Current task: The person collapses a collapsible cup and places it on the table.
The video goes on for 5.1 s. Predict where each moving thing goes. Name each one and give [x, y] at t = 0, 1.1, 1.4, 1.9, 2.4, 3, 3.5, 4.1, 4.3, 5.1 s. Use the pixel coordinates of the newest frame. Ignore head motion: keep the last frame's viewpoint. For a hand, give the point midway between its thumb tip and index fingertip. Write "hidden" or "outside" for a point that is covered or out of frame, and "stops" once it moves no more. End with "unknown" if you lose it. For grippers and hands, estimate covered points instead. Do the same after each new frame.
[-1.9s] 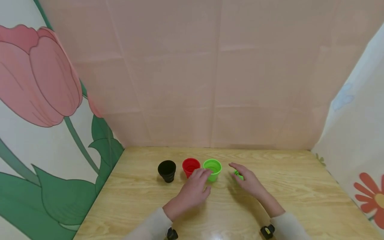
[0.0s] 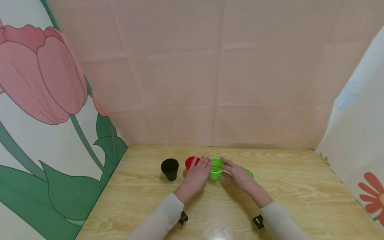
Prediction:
green collapsible cup: [215, 169] [219, 176] [219, 179] [219, 189] [220, 195] [218, 197] [219, 194] [221, 192] [221, 192] [217, 188]
left hand: [216, 167] [222, 169] [222, 171] [221, 179] [222, 186] [221, 189] [221, 189] [223, 187] [222, 185] [219, 183]
right hand: [228, 170] [232, 169] [233, 172] [230, 180] [230, 186] [228, 188] [228, 188] [231, 186] [232, 185] [231, 180]

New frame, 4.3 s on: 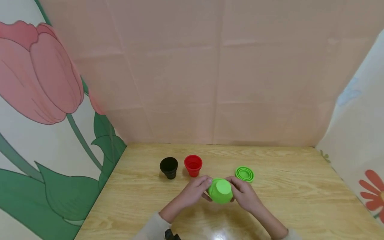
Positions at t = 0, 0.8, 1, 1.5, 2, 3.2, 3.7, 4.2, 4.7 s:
green collapsible cup: [221, 191] [217, 186] stops

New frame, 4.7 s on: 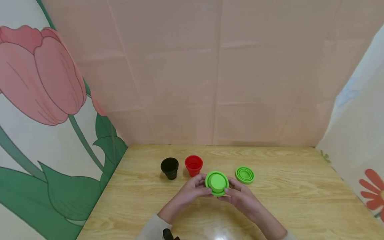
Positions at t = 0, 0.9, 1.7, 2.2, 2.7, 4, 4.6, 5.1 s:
green collapsible cup: [217, 183] [217, 195] [218, 197] [220, 194] [218, 189] [217, 185] stops
left hand: [219, 185] [221, 188] [223, 192] [222, 188] [220, 184] stops
right hand: [229, 184] [227, 189] [228, 193] [229, 188] [229, 185] [229, 182] [228, 181] [227, 185]

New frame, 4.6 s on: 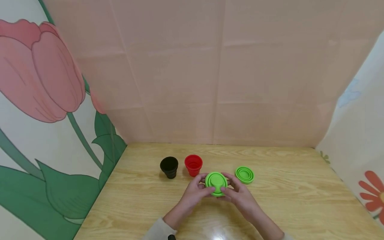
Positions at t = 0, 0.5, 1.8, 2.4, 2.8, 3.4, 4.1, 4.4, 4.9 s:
green collapsible cup: [216, 184] [216, 186] [216, 186] [216, 186] [217, 187] [216, 186] [216, 188] [217, 190] [219, 191]
left hand: [221, 182] [220, 184] [219, 182] [217, 182] [218, 184] [217, 184] [217, 190] [218, 194] [219, 197]

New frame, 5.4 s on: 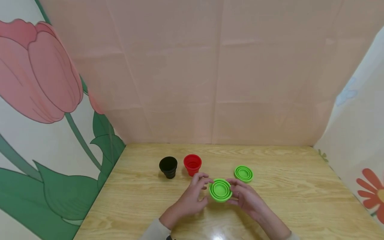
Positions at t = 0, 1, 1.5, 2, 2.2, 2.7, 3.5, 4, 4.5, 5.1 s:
green collapsible cup: [220, 190] [219, 185] [219, 178] [219, 173] stops
left hand: [218, 190] [219, 183] [220, 176] [220, 172] [220, 171] [220, 173] [215, 172] [200, 169] [198, 166] [195, 163]
right hand: [234, 186] [233, 180] [233, 175] unknown

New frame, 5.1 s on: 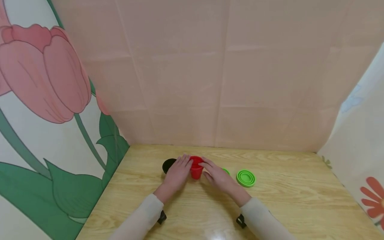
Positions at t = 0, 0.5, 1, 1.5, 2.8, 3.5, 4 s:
red collapsible cup: [196, 167] [205, 178] [209, 186] [210, 186] [211, 190] [211, 186] [214, 183]
left hand: [198, 166] [209, 172] [213, 177] [214, 180] [213, 182] [214, 179] [216, 180]
right hand: [209, 170] [216, 173] [221, 181] [222, 182] [224, 186] [225, 182] [226, 182]

